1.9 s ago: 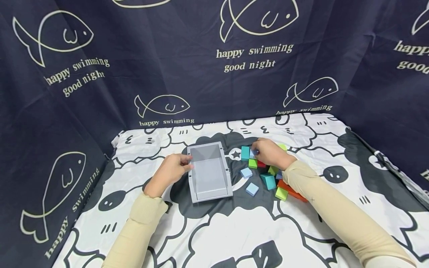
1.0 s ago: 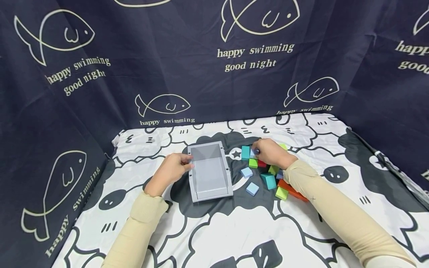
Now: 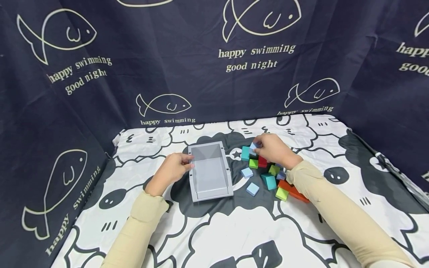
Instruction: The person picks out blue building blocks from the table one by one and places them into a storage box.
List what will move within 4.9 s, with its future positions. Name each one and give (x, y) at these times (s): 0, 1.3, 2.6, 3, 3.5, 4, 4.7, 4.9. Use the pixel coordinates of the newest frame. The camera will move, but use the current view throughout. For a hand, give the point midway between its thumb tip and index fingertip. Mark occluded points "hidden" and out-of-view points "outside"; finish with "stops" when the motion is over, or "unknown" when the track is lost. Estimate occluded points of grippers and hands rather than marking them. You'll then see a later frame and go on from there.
light blue cube block: (254, 149) (242, 141) (219, 156) (214, 160) (209, 171) (207, 176) stops
right hand: (258, 147) (248, 139) (223, 158) (217, 162) (211, 172) (211, 176) stops

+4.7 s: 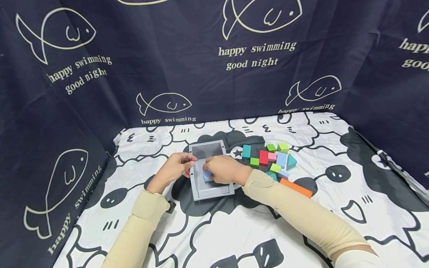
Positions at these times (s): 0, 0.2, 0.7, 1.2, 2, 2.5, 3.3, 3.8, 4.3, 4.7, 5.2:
right hand: (211, 176) (211, 176) (211, 176) (209, 175) (226, 156) (251, 143) (278, 140) (282, 154) (283, 159) stops

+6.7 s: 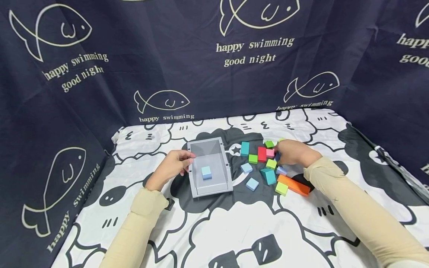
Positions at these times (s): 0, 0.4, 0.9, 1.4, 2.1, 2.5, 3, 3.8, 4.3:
light blue rectangular block: (278, 156) (277, 156) (277, 156) (278, 155) (276, 151) (273, 148) (266, 144) (248, 141) (235, 146)
right hand: (285, 160) (286, 161) (283, 159) (282, 157) (280, 153) (277, 148) (270, 143) (251, 140) (238, 144)

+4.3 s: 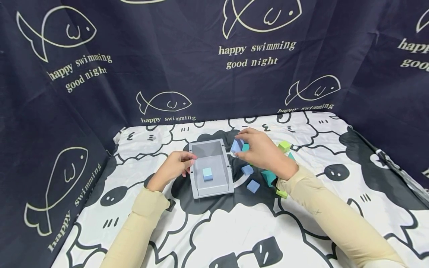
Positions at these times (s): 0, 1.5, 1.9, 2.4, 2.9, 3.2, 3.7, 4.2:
light blue rectangular block: (237, 147) (216, 169) (215, 174) (215, 177) stops
right hand: (239, 146) (216, 170) (220, 172) (222, 176) stops

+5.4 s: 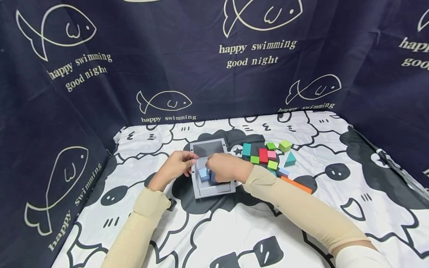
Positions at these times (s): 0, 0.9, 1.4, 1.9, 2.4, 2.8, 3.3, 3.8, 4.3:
right hand: (217, 174) (217, 155) (230, 149) (233, 148) (237, 148) (243, 150) (244, 156) (244, 163) (245, 172)

